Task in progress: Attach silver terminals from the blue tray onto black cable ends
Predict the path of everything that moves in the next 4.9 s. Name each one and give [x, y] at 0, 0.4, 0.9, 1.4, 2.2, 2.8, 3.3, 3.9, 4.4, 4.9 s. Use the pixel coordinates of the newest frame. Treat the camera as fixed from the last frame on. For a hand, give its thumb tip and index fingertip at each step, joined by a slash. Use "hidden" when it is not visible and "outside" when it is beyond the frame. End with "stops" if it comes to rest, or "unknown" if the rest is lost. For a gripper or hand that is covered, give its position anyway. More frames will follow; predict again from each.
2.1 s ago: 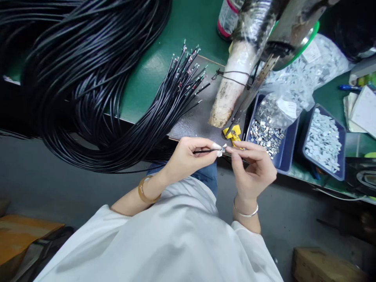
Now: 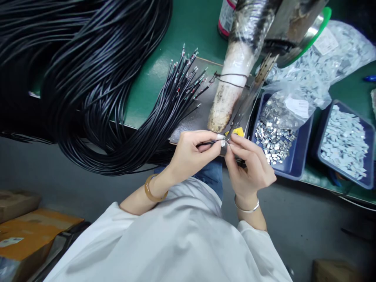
black cable: [206, 143] [205, 146] [203, 158] [203, 159] [204, 149] [205, 146] [210, 163] hidden hidden hidden
small silver terminal: [227, 139] [226, 144] [227, 156] [220, 156] [225, 146] [228, 142] [229, 165] hidden hidden hidden
thin solder wire: hidden hidden hidden hidden hidden hidden hidden hidden [271, 103] [279, 113]
left hand: [222, 144]/[225, 146] [219, 148]/[224, 148] [218, 158]/[222, 159] [214, 158]/[216, 161] [224, 148]/[222, 148] [224, 145]/[226, 145] [223, 167]/[225, 171] [181, 90]/[179, 94] [203, 150]/[204, 142] [221, 157]/[215, 153]
right hand: [226, 150]/[227, 149] [227, 151]/[228, 153] [237, 156]/[240, 155] [220, 157]/[221, 158] [226, 153]/[227, 155] [226, 150]/[228, 152] [261, 156]/[259, 156] [258, 160]/[264, 165] [259, 149]/[259, 151] [263, 150]/[266, 157]

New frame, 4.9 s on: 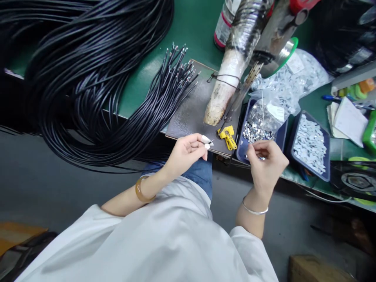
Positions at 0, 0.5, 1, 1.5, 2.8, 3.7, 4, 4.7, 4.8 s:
black cable: [199, 145] [201, 148] [200, 147] [200, 144] [201, 136] [202, 136] [203, 136] [204, 148] [204, 148]
small silver terminal: [247, 156] [222, 145] [220, 147] [218, 146] [219, 136] [220, 136] [220, 136] [223, 144] [220, 146]
thin solder wire: [263, 114] [248, 119] [231, 126] hidden hidden hidden hidden hidden hidden
left hand: [214, 148]/[209, 145] [221, 149]/[219, 149] [222, 150]/[214, 154] [218, 148]/[212, 146] [217, 138]/[217, 141] [217, 138]/[216, 141] [217, 138]/[217, 140] [214, 148]/[219, 148] [215, 150]/[219, 149]
right hand: [250, 145]/[252, 152] [223, 147]/[223, 147] [226, 152]/[224, 150] [220, 154]/[222, 153] [220, 147]/[223, 148] [221, 144]/[223, 143] [220, 146]/[223, 146] [226, 144]/[230, 145] [222, 146]/[225, 146]

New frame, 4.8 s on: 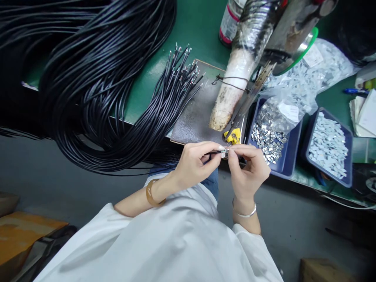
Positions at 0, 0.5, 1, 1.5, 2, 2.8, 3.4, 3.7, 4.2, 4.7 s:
black cable: [210, 154] [206, 153] [205, 146] [207, 144] [207, 148] [206, 145] [206, 149] [207, 147] stops
small silver terminal: [227, 151] [227, 147] [226, 143] [227, 141] [227, 146] [226, 142] stops
left hand: [221, 155]/[225, 155] [221, 153]/[227, 151] [222, 143]/[221, 146] [224, 141]/[221, 147] [225, 148]/[222, 151] [222, 142]/[218, 148] stops

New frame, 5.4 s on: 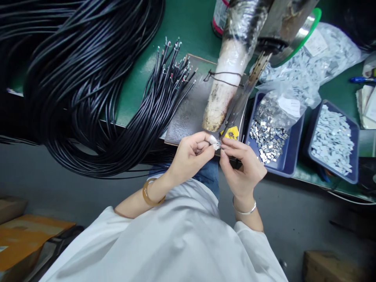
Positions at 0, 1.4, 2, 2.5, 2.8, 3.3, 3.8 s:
black cable: [202, 150] [201, 147] [202, 149] [201, 149] [204, 157] [199, 158] [201, 166]
small silver terminal: [220, 143] [221, 142] [221, 141] [220, 141] [224, 148] [221, 154] [223, 155]
left hand: [220, 146]/[214, 148] [223, 146]/[214, 147] [222, 145]/[214, 149] [221, 145]/[215, 149] [221, 153]/[222, 153] [215, 157]/[211, 168] [213, 160]/[222, 157]
right hand: [222, 153]/[222, 153] [223, 151]/[223, 153] [223, 149]/[222, 148] [221, 150]/[222, 154] [227, 149]/[228, 150] [217, 162]/[217, 159] [237, 155]/[236, 157]

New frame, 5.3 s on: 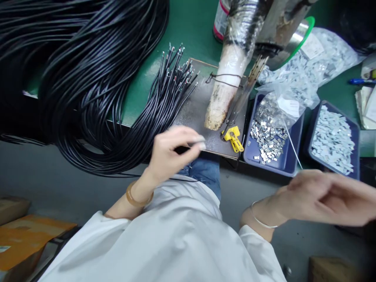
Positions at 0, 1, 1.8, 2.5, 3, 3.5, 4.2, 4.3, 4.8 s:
black cable: hidden hidden [203, 154] [202, 149] [199, 144] [203, 143] [204, 142] [203, 141] [200, 145]
small silver terminal: hidden hidden [223, 150] [223, 148] [223, 146] [223, 141] [224, 139] [223, 139] [223, 143]
left hand: [200, 143]/[201, 139] [197, 168]/[204, 167] [225, 158]/[220, 160] [222, 151]/[220, 155] [217, 148]/[217, 152] [220, 143]/[221, 146] [221, 143]/[223, 144] [220, 143]/[223, 145] [220, 146]/[219, 152]
right hand: [311, 164]/[299, 164] [262, 142]/[262, 145] [224, 154]/[223, 152] [234, 154]/[233, 152] [225, 153]/[227, 154] [225, 150]/[224, 150] [224, 147]/[224, 146] stops

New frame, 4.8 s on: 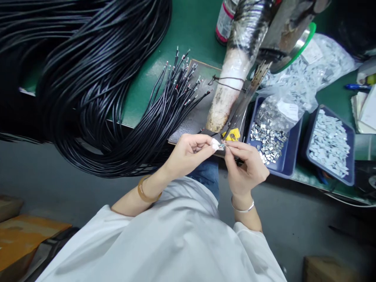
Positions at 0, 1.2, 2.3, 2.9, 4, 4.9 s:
black cable: [201, 146] [201, 155] [201, 149] [203, 146] [188, 153] hidden
left hand: [221, 149]/[220, 154] [215, 155]/[225, 154] [217, 147]/[219, 148] [220, 144]/[222, 145] [199, 149]/[199, 151] [158, 93]/[174, 87]
right hand: [226, 149]/[226, 149] [218, 156]/[219, 158] [234, 153]/[237, 152] [226, 149]/[228, 152] [229, 154]/[230, 156] [241, 156]/[242, 158]

